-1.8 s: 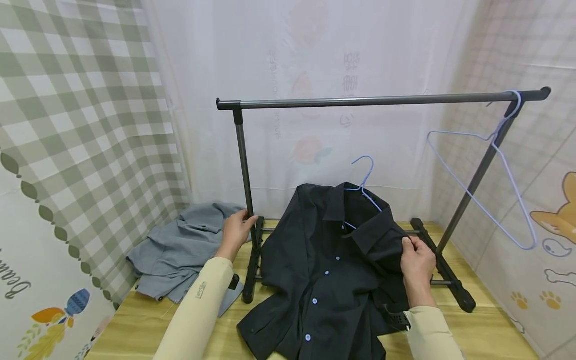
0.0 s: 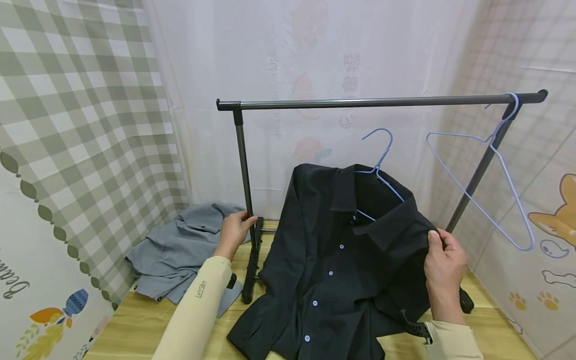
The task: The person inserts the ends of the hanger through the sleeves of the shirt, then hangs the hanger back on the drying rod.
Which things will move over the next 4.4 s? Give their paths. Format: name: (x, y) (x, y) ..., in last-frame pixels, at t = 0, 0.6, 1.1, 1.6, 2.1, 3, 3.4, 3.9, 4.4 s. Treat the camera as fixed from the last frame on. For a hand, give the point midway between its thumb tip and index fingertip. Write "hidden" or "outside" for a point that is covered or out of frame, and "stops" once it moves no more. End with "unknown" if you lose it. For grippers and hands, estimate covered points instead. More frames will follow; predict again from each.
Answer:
black button-up shirt: (344, 258) (345, 257) (359, 241) (381, 227) (390, 227) (394, 236) stops
blue wire hanger: (376, 170) (375, 168) (401, 143) (438, 121) (446, 121) (429, 141) stops
right hand: (439, 232) (443, 229) (475, 210) (512, 197) (521, 198) (510, 214) (505, 216) (409, 229) (352, 251)

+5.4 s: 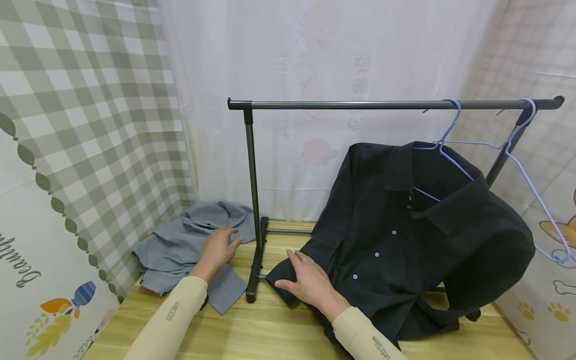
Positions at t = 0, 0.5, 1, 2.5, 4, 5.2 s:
grey button-up shirt: (191, 248) (200, 249) (204, 250) (211, 268) (260, 261) (293, 253)
left hand: (245, 237) (220, 242) (200, 245) (209, 253) (281, 234) (304, 231)
right hand: (287, 267) (272, 266) (257, 262) (240, 262) (308, 225) (329, 221)

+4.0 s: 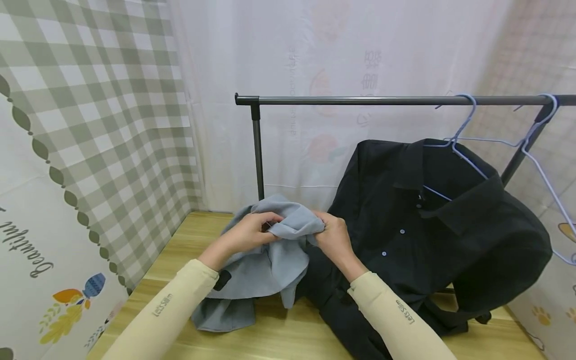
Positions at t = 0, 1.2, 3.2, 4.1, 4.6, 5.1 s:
grey button-up shirt: (265, 258) (299, 251) (316, 224) (319, 244) (324, 251) (326, 259)
left hand: (287, 232) (311, 229) (312, 192) (310, 229) (273, 285) (278, 283)
right hand: (314, 223) (336, 219) (351, 204) (355, 228) (365, 237) (363, 245)

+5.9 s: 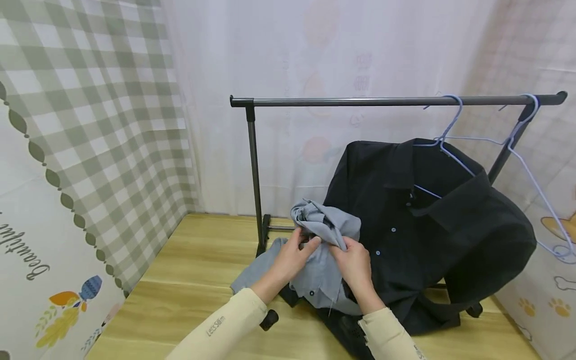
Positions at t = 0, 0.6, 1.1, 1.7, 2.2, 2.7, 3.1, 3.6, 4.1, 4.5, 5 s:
grey button-up shirt: (320, 260) (314, 268) (310, 260) (308, 259) (306, 258) (312, 266) (315, 267) (314, 266) (316, 269) (314, 259) (313, 275)
left hand: (315, 231) (314, 249) (272, 230) (273, 222) (267, 224) (277, 217) (271, 231) (284, 203) (300, 211) (303, 200) (289, 228)
right hand: (337, 251) (332, 269) (347, 257) (343, 236) (344, 230) (351, 224) (359, 227) (331, 224) (338, 231) (335, 210) (344, 238)

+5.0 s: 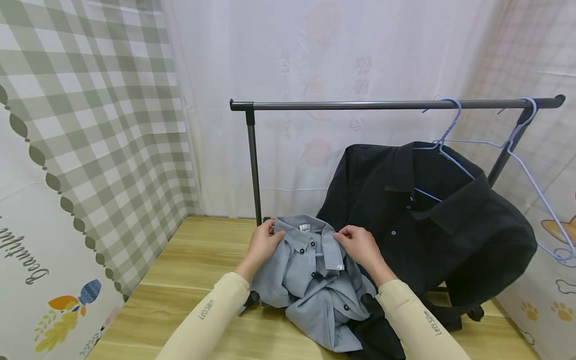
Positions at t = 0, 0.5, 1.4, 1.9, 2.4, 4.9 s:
blue wire hanger: (508, 146) (508, 146) (508, 146) (508, 146) (508, 146) (508, 207)
left hand: (289, 231) (298, 251) (289, 262) stops
right hand: (344, 240) (347, 270) (355, 259) (415, 245) (540, 179) (530, 242)

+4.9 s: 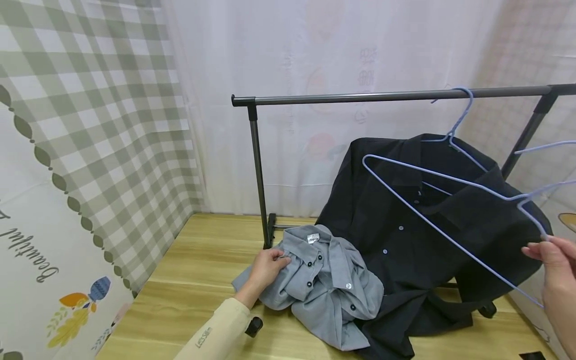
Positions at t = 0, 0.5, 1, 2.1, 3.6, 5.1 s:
blue wire hanger: (520, 200) (426, 208) (392, 220) (365, 225) (330, 227) (339, 218)
left hand: (294, 262) (294, 260) (289, 255) (288, 242) (270, 256) (278, 228)
right hand: (544, 236) (462, 237) (428, 244) (402, 243) (365, 237) (372, 231)

